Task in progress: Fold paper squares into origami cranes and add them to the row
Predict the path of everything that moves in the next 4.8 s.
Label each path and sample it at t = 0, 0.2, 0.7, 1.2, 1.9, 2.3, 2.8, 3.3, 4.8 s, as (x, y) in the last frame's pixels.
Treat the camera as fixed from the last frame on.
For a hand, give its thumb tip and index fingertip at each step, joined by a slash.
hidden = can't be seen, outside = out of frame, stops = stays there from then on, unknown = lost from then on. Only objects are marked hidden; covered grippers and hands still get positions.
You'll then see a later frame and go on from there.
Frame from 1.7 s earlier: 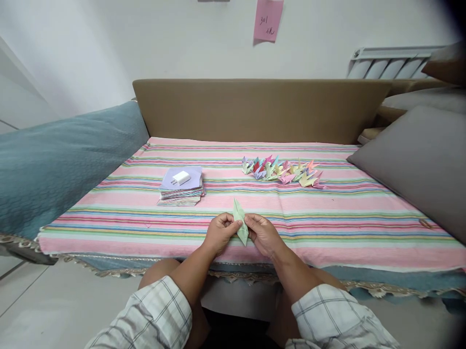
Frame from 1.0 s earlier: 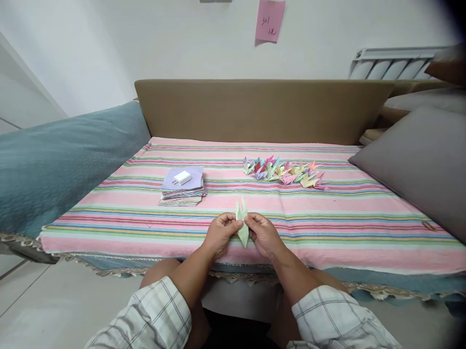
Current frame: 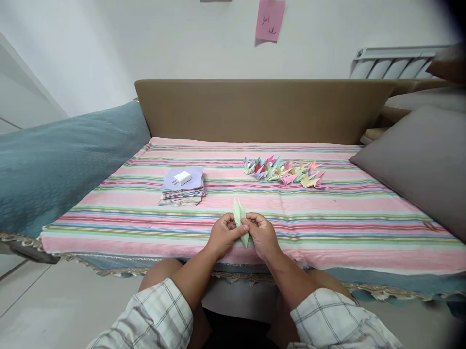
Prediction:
light green origami paper: (242, 223) (243, 225) (243, 232) (243, 232) (246, 235) (247, 236) (239, 228) (232, 219) (242, 229)
left hand: (248, 227)/(242, 222) (244, 222)/(242, 224) (247, 226)/(245, 229) (248, 229)/(246, 232) (248, 228)/(244, 235) (249, 231)/(244, 237) (244, 222)/(239, 230) (234, 214)/(229, 221) (238, 229)/(240, 222)
right hand: (242, 219)/(243, 217) (243, 219)/(244, 219) (246, 215)/(246, 220) (245, 217)/(245, 221) (246, 216)/(249, 222) (250, 212)/(253, 219) (242, 215)/(241, 216) (233, 226)/(237, 228) (245, 225)/(242, 219)

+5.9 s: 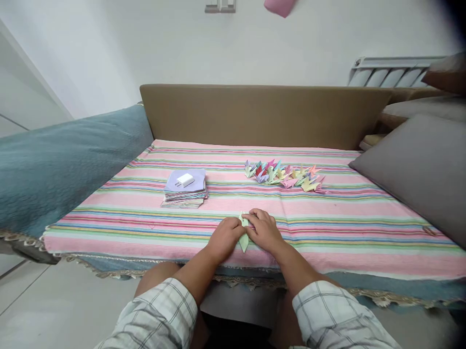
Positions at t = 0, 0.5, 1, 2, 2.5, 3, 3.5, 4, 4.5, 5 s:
left hand: (244, 232)/(245, 234) (238, 243)/(248, 235) (238, 243)/(248, 234) (240, 232)/(245, 231) (242, 229)/(239, 232) (241, 227)/(238, 231) (241, 223)/(238, 229) (242, 224)/(237, 229) (243, 226)/(242, 222) (240, 225)/(242, 217)
right hand: (247, 227)/(242, 217) (250, 234)/(243, 232) (252, 236)/(246, 234) (251, 233)/(246, 232) (247, 231)/(248, 231) (247, 226)/(247, 230) (247, 223)/(249, 230) (248, 225)/(249, 229) (247, 225)/(245, 222) (248, 224)/(244, 217)

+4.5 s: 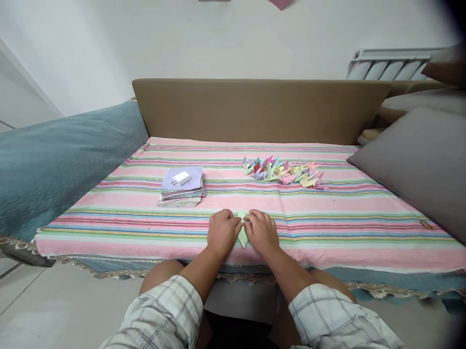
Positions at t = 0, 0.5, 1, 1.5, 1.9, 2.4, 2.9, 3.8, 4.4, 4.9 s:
light green origami paper: (242, 229) (243, 229) (243, 230) (241, 224) (246, 224) (249, 223) (243, 218) (238, 222) (241, 222) (239, 214)
left hand: (242, 224)/(240, 220) (239, 223)/(241, 214) (239, 225)/(239, 216) (247, 226)/(241, 223) (250, 230)/(241, 234) (245, 224)/(242, 229) (247, 224)/(242, 221) (239, 218)/(228, 219) (242, 230)/(238, 224) (240, 222)/(234, 227)
right hand: (246, 222)/(244, 220) (247, 222)/(243, 215) (247, 222)/(244, 214) (247, 218)/(252, 207) (246, 219)/(246, 222) (245, 217)/(247, 221) (258, 209)/(246, 216) (243, 224)/(239, 220) (245, 226)/(242, 222) (243, 223)/(243, 225)

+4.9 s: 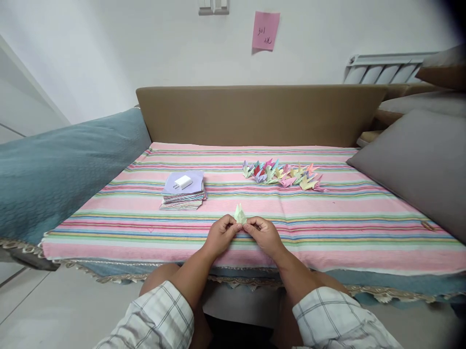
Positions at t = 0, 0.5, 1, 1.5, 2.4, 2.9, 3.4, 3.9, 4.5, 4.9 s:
light green origami paper: (240, 216) (241, 215) (240, 214) (241, 213) (246, 221) (246, 225) (247, 227) (245, 223) (234, 225) (236, 220)
left hand: (240, 224)/(235, 229) (240, 221)/(237, 226) (240, 220)/(236, 225) (241, 222)/(237, 225) (248, 228)/(240, 224) (250, 231)/(240, 238) (252, 234)/(240, 239) (244, 225)/(239, 235) (236, 218)/(232, 227) (238, 217)/(231, 225)
right hand: (244, 225)/(244, 227) (244, 221)/(245, 225) (244, 220)/(245, 223) (245, 219)/(250, 221) (246, 219)/(246, 223) (247, 218)/(245, 219) (250, 215)/(248, 217) (245, 218)/(244, 223) (238, 227)/(241, 224) (241, 224)/(242, 221)

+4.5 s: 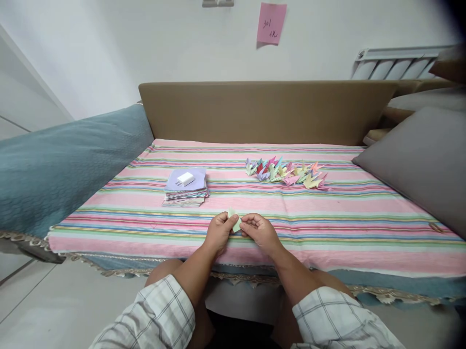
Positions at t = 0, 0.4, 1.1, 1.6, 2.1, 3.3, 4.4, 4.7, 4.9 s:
light green origami paper: (236, 223) (238, 218) (241, 216) (245, 217) (244, 218) stops
left hand: (239, 215)/(234, 224) (240, 215)/(233, 223) (243, 219)/(239, 222) (245, 224)/(244, 222) (247, 223)/(241, 222) (249, 225)/(241, 228) (251, 229)/(246, 230) (250, 228)/(244, 233) (250, 229)/(245, 234)
right hand: (240, 225)/(243, 222) (243, 222)/(244, 219) (243, 221)/(243, 219) (248, 220)/(248, 216) (246, 222)/(247, 221) (247, 222)/(246, 221) (246, 224)/(247, 229) (249, 222)/(252, 216) (249, 225)/(249, 216)

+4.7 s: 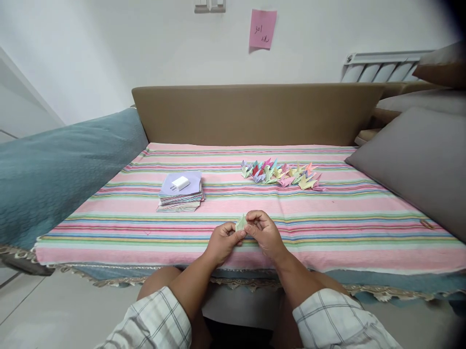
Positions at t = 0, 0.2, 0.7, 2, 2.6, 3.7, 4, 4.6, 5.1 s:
light green origami paper: (241, 224) (242, 225) (240, 228) (242, 232) (240, 230) (234, 226) stops
left hand: (247, 232)/(241, 237) (247, 233)/(242, 238) (245, 230)/(243, 234) (245, 233)/(244, 239) (245, 232)/(244, 236) (240, 226)/(239, 227) (238, 224)/(237, 226) (237, 224)/(236, 228) (235, 222)/(234, 228)
right hand: (245, 226)/(248, 219) (246, 229)/(245, 220) (245, 231)/(246, 230) (244, 230)/(244, 230) (246, 230)/(248, 230) (243, 230)/(243, 231) (238, 231)/(242, 226) (235, 231)/(236, 234) (235, 230)/(238, 235)

